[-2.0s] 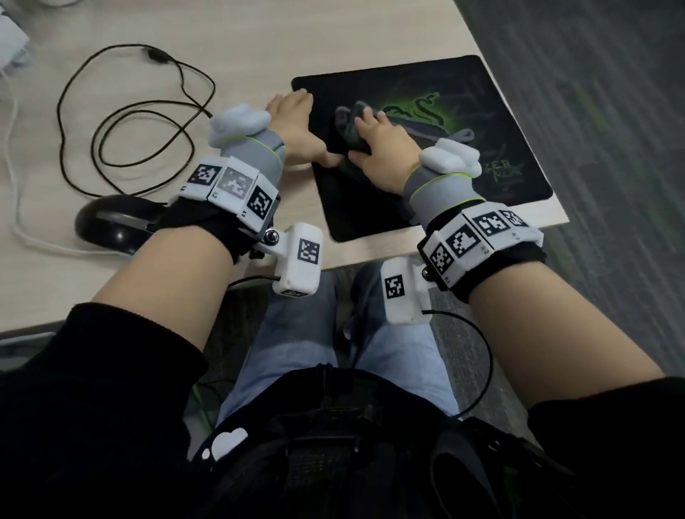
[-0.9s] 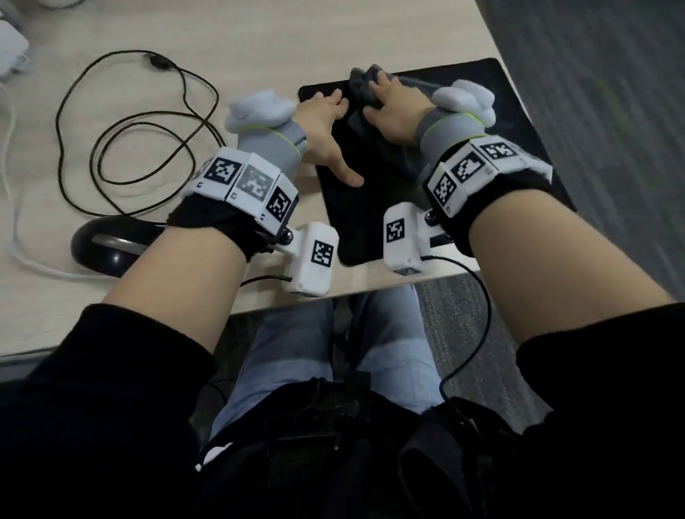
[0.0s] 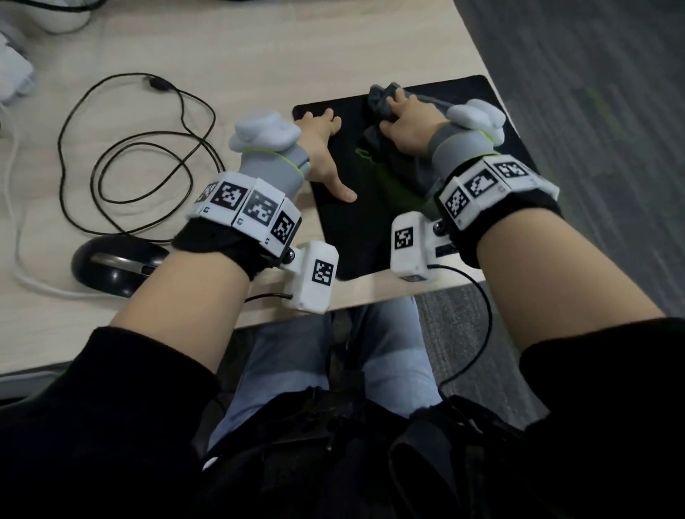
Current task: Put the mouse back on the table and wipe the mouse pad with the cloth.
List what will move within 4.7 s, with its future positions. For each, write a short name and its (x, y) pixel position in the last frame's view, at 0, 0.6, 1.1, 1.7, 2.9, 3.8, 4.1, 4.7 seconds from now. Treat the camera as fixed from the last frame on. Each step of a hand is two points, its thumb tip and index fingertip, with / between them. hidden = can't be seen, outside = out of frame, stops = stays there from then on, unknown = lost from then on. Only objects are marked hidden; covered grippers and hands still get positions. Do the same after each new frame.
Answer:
dark grey cloth: (412, 131) (393, 151) (409, 130) (426, 144) (423, 145) (446, 157) (467, 123) (469, 128)
left hand: (351, 196)/(334, 115) (333, 202)/(321, 122) (359, 199)/(344, 106) (361, 199)/(343, 114) (360, 195)/(343, 106) (390, 188)/(382, 104) stops
right hand: (382, 122)/(390, 95) (357, 152)/(363, 122) (375, 129)/(383, 97) (392, 142)/(401, 111) (388, 145)/(389, 115) (407, 155)/(410, 124) (440, 117)/(448, 90) (443, 121)/(453, 96)

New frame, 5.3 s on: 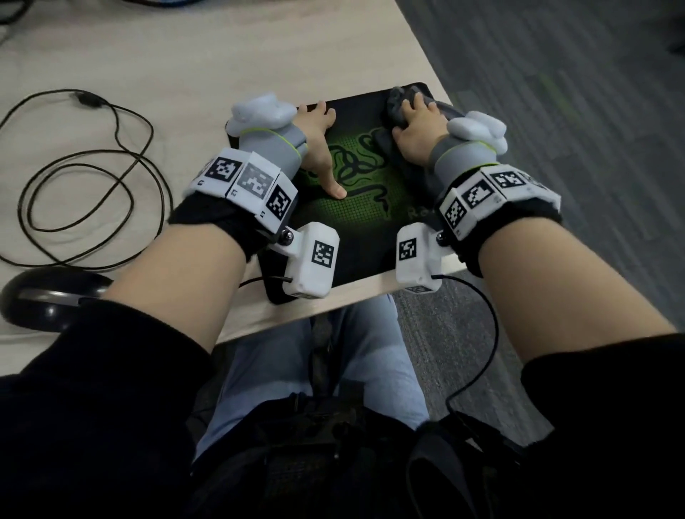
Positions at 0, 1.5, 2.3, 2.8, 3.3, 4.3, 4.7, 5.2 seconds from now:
dark grey cloth: (420, 131) (391, 126) (438, 162) (438, 152) (438, 194) (463, 196) (462, 204) (460, 207)
left hand: (341, 194)/(329, 106) (340, 196)/(329, 107) (341, 190)/(332, 106) (341, 190)/(332, 109) (348, 191)/(340, 113) (348, 264)/(348, 171) (353, 273)/(349, 174) (348, 262)/(350, 173)
right hand: (392, 126)/(405, 99) (362, 133)/(356, 100) (406, 163)/(412, 127) (410, 150)/(414, 115) (400, 191)/(394, 157) (420, 196)/(435, 161) (418, 203)/(433, 168) (422, 210)/(428, 174)

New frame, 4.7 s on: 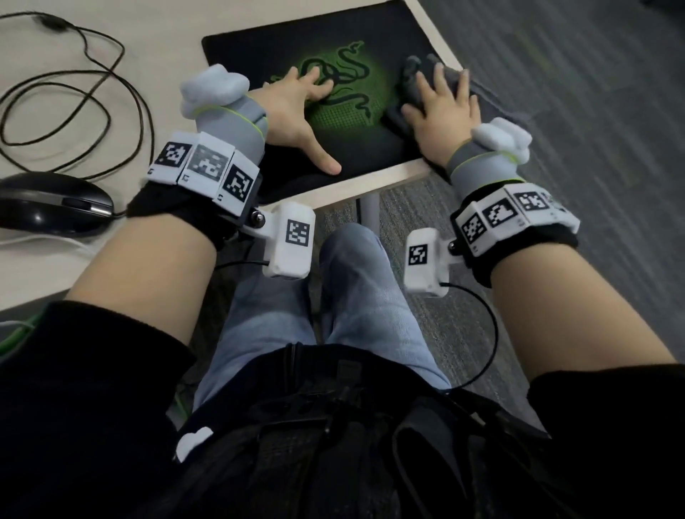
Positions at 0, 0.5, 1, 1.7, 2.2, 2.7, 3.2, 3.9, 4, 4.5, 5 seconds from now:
dark grey cloth: (444, 107) (442, 109) (434, 116) (438, 122) (433, 87) (430, 77) (457, 114) (429, 150) (439, 146) (430, 131) (408, 85)
left hand: (341, 171)/(330, 84) (335, 167)/(330, 82) (341, 171)/(329, 82) (370, 141)/(355, 53) (371, 140)/(351, 54) (370, 139)/(352, 53) (371, 133)/(350, 58) (371, 134)/(356, 68) (372, 134)/(355, 67) (368, 134)/(353, 71) (349, 109)/(323, 25)
right hand: (401, 107)/(414, 74) (405, 114)/(409, 80) (384, 122)/(386, 87) (398, 122)/(408, 90) (404, 91)/(406, 64) (406, 82)/(414, 68) (441, 116)/(432, 81) (398, 148)/(385, 117) (416, 136)/(405, 104) (401, 121)/(391, 95) (378, 75)/(376, 48)

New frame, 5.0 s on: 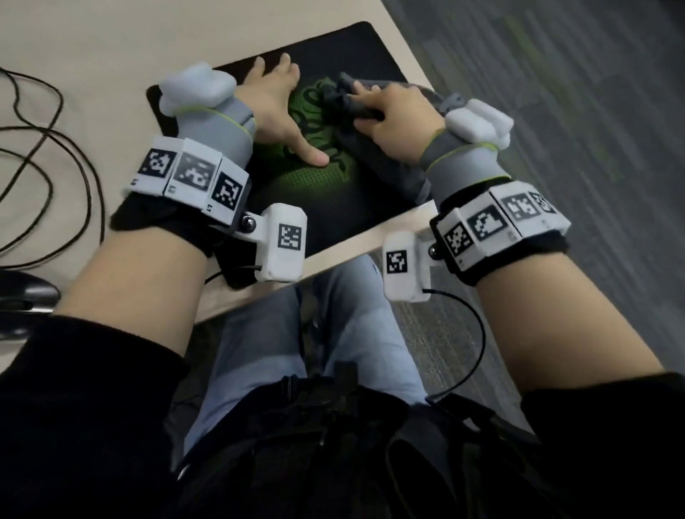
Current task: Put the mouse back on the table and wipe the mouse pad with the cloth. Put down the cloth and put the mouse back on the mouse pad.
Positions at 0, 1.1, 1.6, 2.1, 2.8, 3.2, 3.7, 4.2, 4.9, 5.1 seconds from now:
dark grey cloth: (387, 128) (403, 130) (403, 175) (269, 105) outside outside outside outside stops
black wired mouse: (21, 305) (21, 305) (21, 305) (21, 305) (21, 305) (21, 305) (21, 305) (21, 305) (21, 305) (16, 291)
left hand: (323, 161)/(292, 63) (327, 156)/(294, 61) (331, 157)/(308, 79) (247, 70)/(249, 64) outside (219, 9)/outside outside (202, 14)/outside outside (7, 250)/outside
right hand: (354, 121)/(351, 87) (376, 123)/(375, 89) (383, 125)/(389, 146) (303, 34)/(279, 54) outside outside outside (257, 20)/(261, 1) (33, 326)/(15, 229) (48, 336)/(5, 238)

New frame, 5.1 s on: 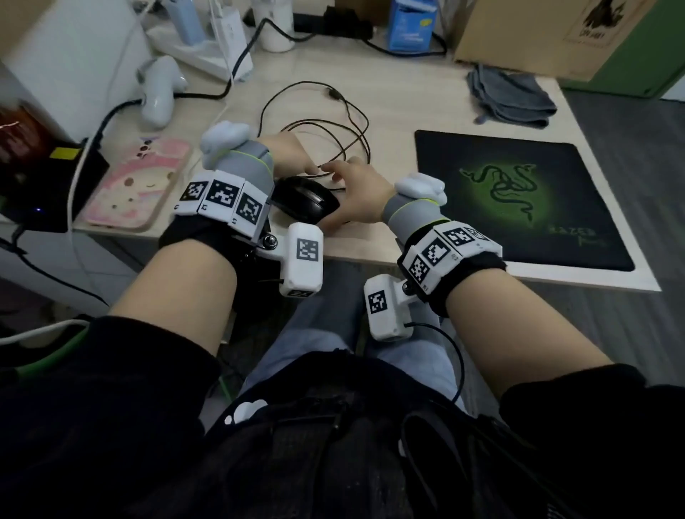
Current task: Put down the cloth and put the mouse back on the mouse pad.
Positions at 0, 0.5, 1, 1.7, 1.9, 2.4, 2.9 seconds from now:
black wired mouse: (304, 199) (374, 177) (497, 162) (529, 185) (525, 182) (552, 186) (560, 188)
left hand: (317, 176)/(299, 178) (371, 210)/(357, 187) (495, 191)/(472, 183) (400, 144)/(378, 121) (379, 164)/(360, 144) (432, 165)/(447, 149) (415, 153)/(419, 146)
right hand: (316, 227)/(322, 169) (401, 178)/(387, 138) (512, 139)/(516, 149) (501, 191)/(523, 173) (504, 190)/(520, 175) (531, 192)/(547, 176) (538, 189)/(551, 183)

